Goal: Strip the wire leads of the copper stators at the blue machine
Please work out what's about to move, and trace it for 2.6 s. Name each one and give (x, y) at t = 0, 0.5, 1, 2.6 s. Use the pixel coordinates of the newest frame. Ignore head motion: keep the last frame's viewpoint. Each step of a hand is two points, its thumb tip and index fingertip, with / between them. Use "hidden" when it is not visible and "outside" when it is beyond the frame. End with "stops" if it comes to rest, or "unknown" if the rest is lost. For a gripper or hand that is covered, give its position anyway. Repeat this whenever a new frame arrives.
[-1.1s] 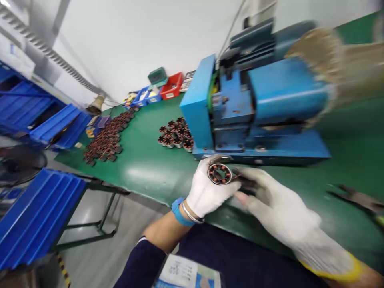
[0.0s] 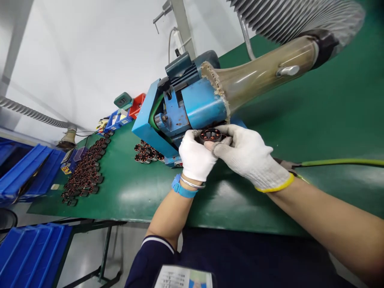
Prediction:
copper-wound stator: (211, 136) (216, 165) (218, 168) (217, 157)
left hand: (226, 139)/(206, 134) (234, 165)/(208, 152) (235, 179)/(219, 157) (236, 161)/(212, 146)
right hand: (203, 144)/(207, 134) (215, 172)/(212, 153) unknown

